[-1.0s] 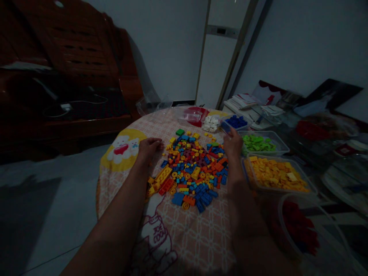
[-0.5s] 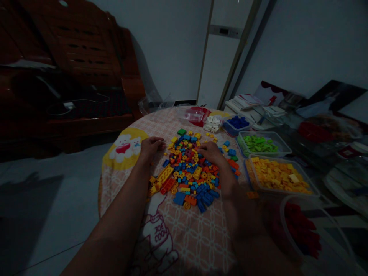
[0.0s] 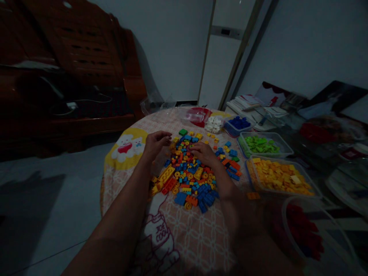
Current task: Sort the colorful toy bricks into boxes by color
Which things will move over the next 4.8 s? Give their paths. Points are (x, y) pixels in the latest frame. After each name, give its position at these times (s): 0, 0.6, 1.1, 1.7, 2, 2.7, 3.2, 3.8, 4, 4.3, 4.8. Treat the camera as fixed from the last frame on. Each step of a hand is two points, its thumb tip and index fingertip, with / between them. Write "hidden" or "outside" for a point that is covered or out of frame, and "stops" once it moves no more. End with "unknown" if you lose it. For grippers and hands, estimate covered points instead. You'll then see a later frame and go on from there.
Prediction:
small light green brick: hidden hidden (187, 143) (210, 137) hidden hidden hidden hidden hidden hidden hidden
small light green brick: hidden hidden hidden hidden hidden hidden hidden (172, 139) (173, 140) (179, 144) (188, 148)
left hand: (171, 139)/(172, 137) (188, 151)/(186, 147) (184, 147)/(183, 145) (172, 137)/(172, 138) (160, 135)/(160, 134) (167, 138)/(168, 136) (181, 147)/(183, 145) (170, 138)/(173, 137) (173, 139)/(174, 138) (179, 145)/(180, 141) (186, 151)/(184, 147)
right hand: (192, 152)/(187, 152) (190, 150)/(185, 151) (191, 149)/(188, 150) (210, 139)/(208, 139) (250, 137)/(251, 132) (194, 151)/(190, 153) (192, 149)/(187, 150) (190, 144)/(185, 143) (189, 153)/(186, 152) (188, 161)/(187, 158) (184, 151)/(186, 148)

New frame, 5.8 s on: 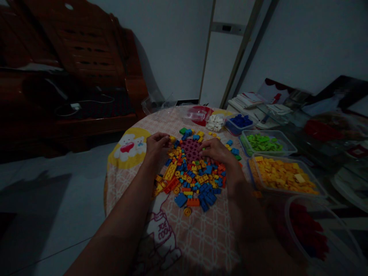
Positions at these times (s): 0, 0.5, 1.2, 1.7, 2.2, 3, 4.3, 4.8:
light green square brick: (206, 155) (206, 155) (207, 153) (219, 141) (247, 136) hidden hidden hidden

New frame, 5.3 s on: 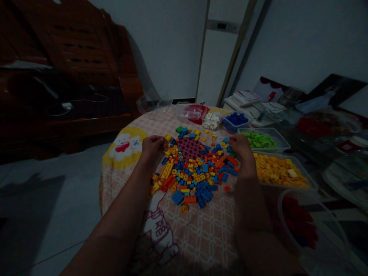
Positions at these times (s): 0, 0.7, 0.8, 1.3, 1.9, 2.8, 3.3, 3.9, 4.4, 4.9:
dark green square brick: (230, 150) (217, 153) stops
right hand: (229, 142)/(227, 142) (213, 143)/(209, 139) (222, 146)/(220, 147) (214, 145)/(212, 150) (212, 148)/(211, 153) (197, 154)/(190, 153) (191, 173)/(184, 170) (201, 166)/(198, 164) (200, 179)/(195, 176) (210, 163)/(206, 162)

